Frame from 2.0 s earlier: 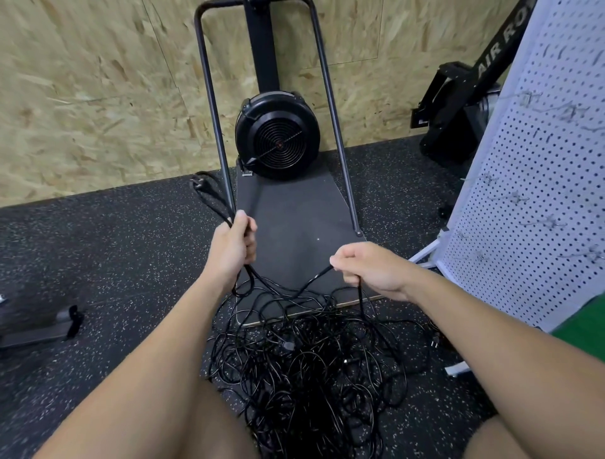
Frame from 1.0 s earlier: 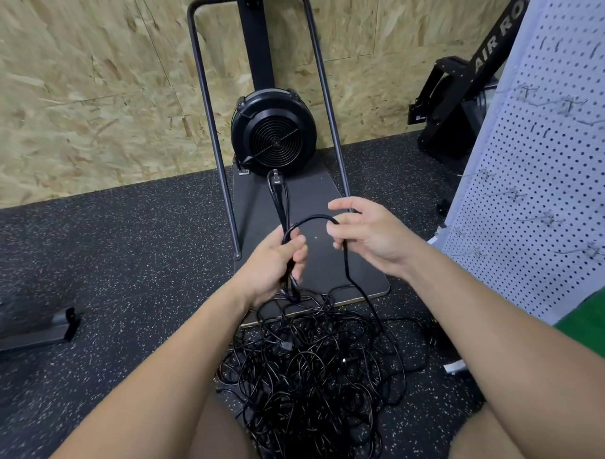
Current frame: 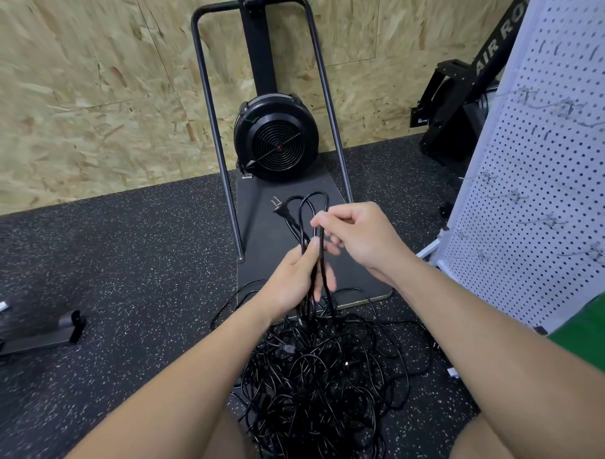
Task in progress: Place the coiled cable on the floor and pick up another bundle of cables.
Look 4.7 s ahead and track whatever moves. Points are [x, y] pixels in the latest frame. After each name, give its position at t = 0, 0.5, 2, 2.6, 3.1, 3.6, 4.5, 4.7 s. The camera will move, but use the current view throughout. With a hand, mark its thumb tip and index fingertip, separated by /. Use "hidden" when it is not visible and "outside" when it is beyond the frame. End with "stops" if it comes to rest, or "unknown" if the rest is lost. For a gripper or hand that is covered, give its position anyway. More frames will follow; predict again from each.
black power cord with two-prong plug: [310, 252] [291, 247] [301, 253] [274, 250] [311, 264] [281, 240] [200, 225] [215, 232]
left hand: [317, 237]/[334, 257] [301, 220]/[309, 262] [303, 225]/[323, 257] [291, 237]/[298, 242] [346, 262]/[340, 287] [294, 217]/[297, 250] [199, 200]/[215, 216] [222, 209]/[233, 226]
right hand: [322, 217]/[320, 234] [324, 214]/[334, 226] [322, 229]/[323, 233] [335, 224]/[331, 233] [331, 207]/[322, 214] [332, 234]/[317, 236] [316, 292]/[318, 289] [315, 265]/[314, 270]

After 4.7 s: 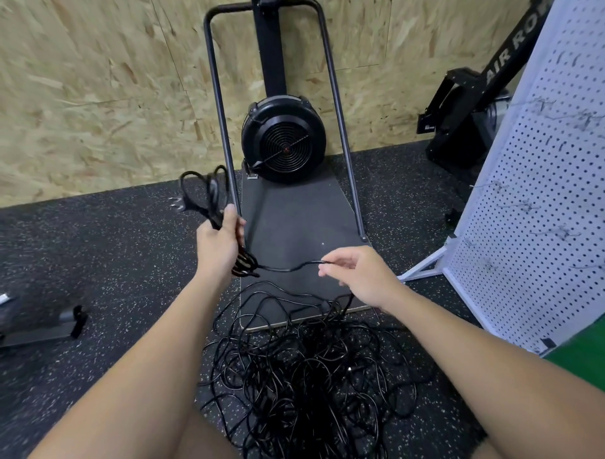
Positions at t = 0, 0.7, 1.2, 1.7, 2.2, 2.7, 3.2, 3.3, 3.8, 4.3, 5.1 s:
black power cord with two-prong plug: [227, 232] [313, 256] [269, 232] [313, 254] [291, 239] [229, 205] [248, 224] [270, 237] [291, 235] [289, 243] [296, 238]
left hand: [233, 209]/[244, 227] [335, 267]/[330, 267] [294, 229]/[293, 220] [329, 255]/[332, 247] [313, 225]/[314, 242] [239, 179]/[242, 181] [268, 208]/[269, 216] [292, 224]/[297, 235] [306, 216]/[315, 225] [296, 231]/[310, 228] [309, 220]/[319, 230]
right hand: [326, 268]/[325, 274] [325, 242]/[347, 252] [337, 235]/[330, 239] [336, 243]/[350, 265] [325, 230]/[330, 239] [322, 290]/[317, 285] [340, 258]/[340, 260] [337, 246]/[336, 247] [337, 251]/[342, 262] [318, 241]/[315, 249] [350, 204]/[343, 212]

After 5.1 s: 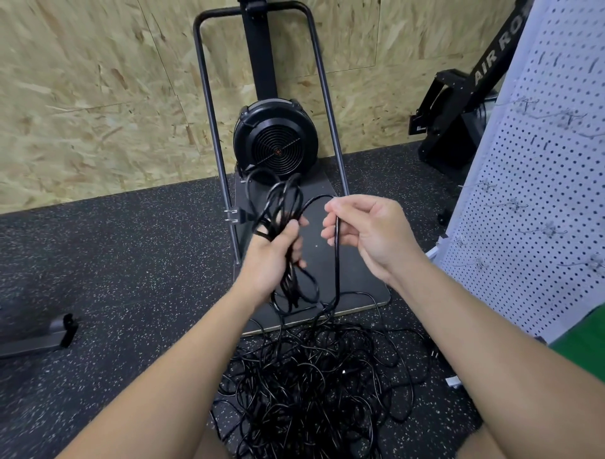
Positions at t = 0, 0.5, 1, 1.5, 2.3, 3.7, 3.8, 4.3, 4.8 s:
black power cord with two-prong plug: [282, 241] [315, 255] [237, 216] [188, 216] [303, 258] [282, 236] [267, 224] [187, 218] [264, 242]
left hand: [295, 223]/[306, 233] [335, 243]/[336, 260] [246, 192]/[251, 191] [198, 191]/[203, 190] [329, 251]/[326, 261] [301, 213]/[306, 223] [284, 201]/[289, 207] [199, 190]/[205, 193] [283, 225]/[290, 237]
right hand: [334, 206]/[328, 215] [336, 202]/[337, 207] [309, 317]/[302, 307] [342, 274]/[347, 281] [321, 235]/[330, 238] [325, 246]/[315, 254] [316, 256]/[305, 280] [315, 273]/[319, 281] [304, 251]/[317, 254]

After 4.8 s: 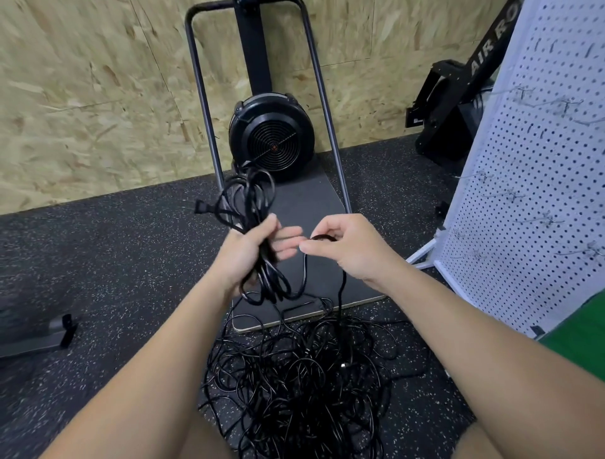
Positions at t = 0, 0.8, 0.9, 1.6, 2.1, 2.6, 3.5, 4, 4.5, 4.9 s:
black power cord with two-prong plug: [259, 237] [281, 247] [267, 237] [314, 251] [273, 230] [198, 213] [277, 242] [281, 246] [276, 254] [311, 257]
left hand: [278, 219]/[286, 231] [310, 243]/[314, 244] [292, 224]/[297, 222] [337, 252]/[339, 250] [289, 206]/[294, 218] [203, 184]/[209, 189] [297, 225]/[307, 244] [310, 243]/[307, 239] [299, 266]/[309, 243] [338, 251]/[347, 248]
right hand: [300, 245]/[313, 248] [300, 242]/[323, 224] [309, 247]/[319, 251] [337, 193]/[328, 190] [322, 265]/[309, 256] [317, 291]/[316, 298] [314, 235]/[326, 247] [303, 253]/[312, 263] [324, 212]/[331, 229] [334, 213]/[339, 222]

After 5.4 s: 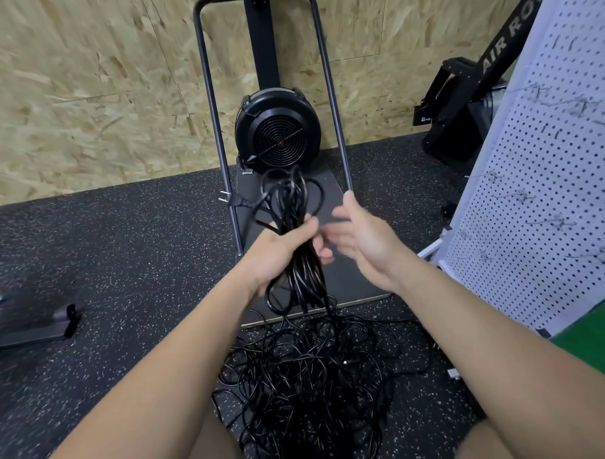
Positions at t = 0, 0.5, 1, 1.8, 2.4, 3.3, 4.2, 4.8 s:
black power cord with two-prong plug: [295, 238] [212, 207] [258, 240] [295, 241] [294, 245] [321, 267] [315, 252] [277, 238]
left hand: [319, 224]/[316, 238] [214, 171]/[219, 189] [289, 231]/[280, 241] [326, 227]/[316, 241] [323, 251]/[318, 249] [330, 282]/[330, 285] [335, 255]/[321, 246] [296, 236]/[286, 241]
right hand: [344, 197]/[328, 217] [323, 311]/[321, 316] [319, 271]/[320, 270] [321, 224]/[329, 234] [322, 221]/[326, 233] [316, 246]/[329, 200] [333, 220]/[331, 211] [340, 242]/[341, 249]

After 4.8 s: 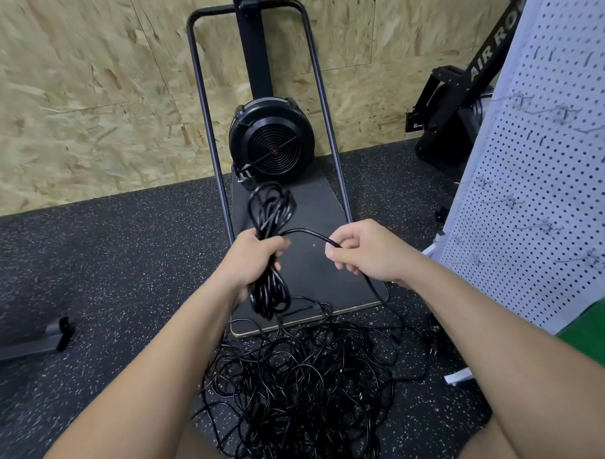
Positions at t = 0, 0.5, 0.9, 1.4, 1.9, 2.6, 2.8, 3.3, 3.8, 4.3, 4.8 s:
black power cord with two-prong plug: [268, 248] [265, 278] [314, 285] [303, 259] [272, 254] [307, 291] [310, 291] [276, 246] [275, 251] [284, 260] [294, 261]
left hand: [287, 245]/[278, 250] [269, 277]/[264, 278] [319, 289]/[316, 279] [314, 264]/[309, 253] [279, 249]/[269, 242] [309, 290]/[306, 281] [313, 296]/[310, 286] [297, 229]/[290, 224] [282, 220]/[285, 246] [296, 236]/[293, 246] [299, 231]/[302, 239]
right hand: [331, 251]/[332, 258] [304, 261]/[308, 269] [335, 218]/[334, 227] [341, 238]/[346, 243] [311, 266]/[319, 278] [327, 228]/[327, 240] [332, 232]/[332, 241] [312, 248]/[318, 269] [320, 255]/[301, 255] [320, 246]/[295, 244] [320, 231]/[348, 253]

